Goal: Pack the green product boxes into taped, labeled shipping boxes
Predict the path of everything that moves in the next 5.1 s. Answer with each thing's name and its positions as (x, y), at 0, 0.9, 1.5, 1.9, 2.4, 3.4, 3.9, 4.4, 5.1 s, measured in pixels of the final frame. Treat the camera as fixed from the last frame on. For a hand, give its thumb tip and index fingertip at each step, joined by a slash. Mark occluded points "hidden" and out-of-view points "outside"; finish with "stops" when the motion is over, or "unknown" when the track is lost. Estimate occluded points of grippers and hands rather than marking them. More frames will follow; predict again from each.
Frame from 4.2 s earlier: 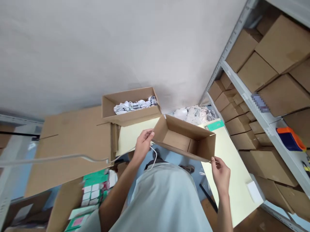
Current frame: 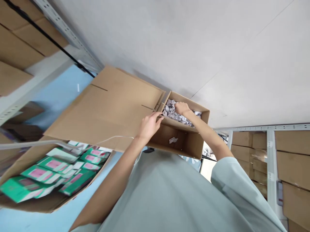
long brown cardboard shipping box: (174, 139) (175, 138) (176, 137) (175, 137) (175, 137) (176, 137) (176, 136) (173, 139) (211, 203)
crumpled white paper wad: (173, 140) (173, 140) (173, 140) (173, 140) (173, 140) (173, 140) (173, 140) (174, 141) (199, 193)
crumpled white paper wad: hidden (191, 119) (172, 132) (172, 132) (172, 132) (172, 132) (172, 132) (177, 137) (209, 191)
crumpled white paper wad: hidden hidden hidden hidden hidden (208, 115) (184, 136) (181, 138) (209, 198)
left hand: (162, 118)/(163, 113) (162, 117)/(164, 114) (162, 117)/(163, 113) (161, 117)/(162, 113) (161, 117)/(163, 113) (162, 117)/(163, 113) (162, 117)/(162, 107) (147, 136)/(147, 136) (207, 178)/(202, 175)
right hand: (176, 109)/(175, 107) (187, 123)/(187, 113) (191, 120)/(190, 115) (197, 117)/(196, 113) (194, 116)/(196, 112) (206, 120)/(206, 112) (198, 142)/(200, 136) (199, 157)/(199, 161) outside

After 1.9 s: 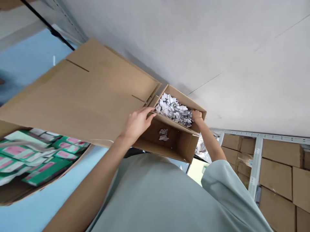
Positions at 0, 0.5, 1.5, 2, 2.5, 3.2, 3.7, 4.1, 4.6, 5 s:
long brown cardboard shipping box: (167, 139) (167, 139) (168, 138) (168, 137) (165, 140) (201, 214) outside outside outside (207, 228)
crumpled white paper wad: (164, 138) (164, 138) (164, 138) (164, 138) (165, 141) (184, 196) (195, 221) (196, 222) (196, 216) (196, 216)
crumpled white paper wad: (163, 131) (163, 131) (163, 131) (163, 131) (169, 139) (195, 196) (204, 222) (201, 219) (196, 211) (196, 211)
crumpled white paper wad: hidden hidden (205, 119) (177, 138) (173, 139) (194, 202) (202, 229) (200, 226) (196, 220) (196, 220)
left hand: (153, 115)/(156, 109) (154, 115)/(156, 110) (155, 115)/(157, 110) (155, 115)/(156, 103) (134, 135)/(134, 134) (195, 185)/(190, 180) (215, 214)/(210, 206) (217, 210)/(211, 201) (213, 185)/(214, 172) (209, 179)/(210, 171)
right hand: (192, 117)/(192, 113) (190, 116)/(192, 112) (203, 124)/(204, 115) (191, 147)/(194, 140) (189, 161)/(189, 166) outside outside outside outside outside

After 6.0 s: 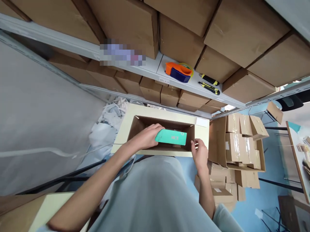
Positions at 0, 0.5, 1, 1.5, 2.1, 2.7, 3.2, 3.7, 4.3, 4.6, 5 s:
long brown cardboard shipping box: (162, 135) (161, 135) (163, 133) (164, 137) outside outside outside outside outside outside outside
green product box: (171, 137) (173, 134) (171, 130) (167, 135) (62, 220) outside outside stops
crumpled white paper wad: (169, 141) (169, 141) (169, 141) (168, 141) (104, 194) outside outside stops
left hand: (155, 141)/(164, 132) (166, 139)/(170, 132) (152, 134)/(153, 127) (127, 138)/(123, 131) outside unknown
right hand: (193, 140)/(192, 142) (193, 142)/(191, 143) (193, 140)/(192, 143) (194, 138)/(194, 144) (89, 199)/(116, 186) outside outside outside unknown

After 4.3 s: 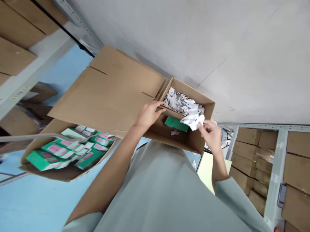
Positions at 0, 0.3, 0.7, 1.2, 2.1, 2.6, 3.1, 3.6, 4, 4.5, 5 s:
long brown cardboard shipping box: (175, 130) (176, 130) (176, 132) (178, 132) (176, 130) (175, 133) (182, 147) (225, 215) outside (234, 218) (229, 214)
green product box: (176, 124) (176, 124) (176, 124) (176, 124) (176, 124) (177, 126) (184, 142) (218, 202) (217, 223) (221, 205) (221, 205)
crumpled white paper wad: (175, 133) (175, 133) (175, 133) (175, 133) (175, 133) (174, 134) (177, 149) (206, 198) (206, 215) (210, 200) (210, 200)
larger crumpled white paper wad: (193, 121) (176, 129) (164, 130) (164, 130) (164, 130) (164, 132) (170, 146) (208, 192) (210, 207) (215, 192) (215, 192)
left hand: (164, 109)/(166, 103) (164, 110)/(166, 104) (164, 110)/(166, 104) (163, 109)/(165, 104) (164, 110)/(165, 101) (152, 128)/(151, 118) unknown
right hand: (198, 122)/(197, 124) (183, 133)/(183, 130) (194, 109)/(194, 107) (183, 102)/(185, 100) (192, 136)/(196, 132) (199, 149)/(198, 154) (205, 174)/(198, 180) outside outside outside outside

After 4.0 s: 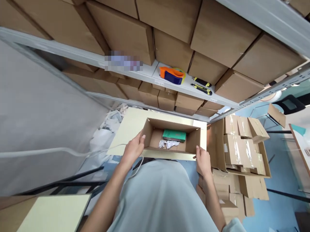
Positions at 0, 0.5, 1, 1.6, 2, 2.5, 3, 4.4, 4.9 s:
long brown cardboard shipping box: (171, 136) (144, 128) (137, 132) (136, 128) (144, 129) (152, 130) (151, 131) (150, 132) (141, 132)
green product box: (174, 135) (158, 132) (158, 132) (158, 132) hidden hidden hidden hidden hidden
crumpled white paper wad: (172, 144) (158, 142) (158, 142) hidden hidden hidden hidden hidden hidden
larger crumpled white paper wad: (162, 144) (146, 141) (146, 141) hidden hidden hidden hidden hidden hidden
left hand: (143, 135)/(145, 130) (121, 132)/(118, 126) (123, 143)/(129, 136) (141, 129)/(128, 115) (135, 129)/(130, 124) (139, 130)/(133, 118) (137, 130)/(133, 119) (138, 130)/(134, 120) (137, 128)/(134, 117)
right hand: (197, 146)/(194, 154) (179, 141)/(181, 143) (174, 136)/(176, 135) (175, 128)/(183, 125) (177, 131)/(177, 135) (177, 133)/(179, 134) (177, 135)/(180, 136) (178, 135)/(179, 135) (177, 134)/(178, 133)

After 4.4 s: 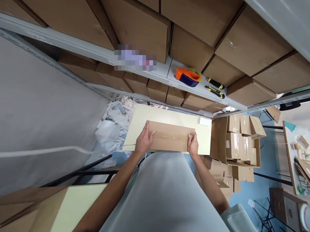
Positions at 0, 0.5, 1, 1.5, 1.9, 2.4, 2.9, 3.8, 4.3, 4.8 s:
long brown cardboard shipping box: (170, 137) (167, 139) (137, 150) stops
orange and blue tape dispenser: (188, 77) (188, 77) (188, 77) (183, 73) (175, 115) (170, 150) (154, 156) (158, 160) (170, 164) (182, 145)
left hand: (154, 132)/(148, 121) (154, 130)/(148, 119) (172, 105)/(172, 94) (171, 109)/(170, 98) (162, 138)/(163, 132) (154, 168)/(156, 166) (132, 176)/(129, 162) (128, 173)/(139, 172) (137, 164)/(143, 167) (138, 144)/(143, 144)
right hand: (189, 135)/(190, 135) (189, 134)/(189, 133) (190, 96)/(191, 88) (187, 83)/(189, 75) (173, 122)/(174, 116) (159, 167)/(161, 154) (144, 172)/(150, 159) (167, 162)/(165, 162) (169, 179)/(177, 171) (182, 156)/(188, 152)

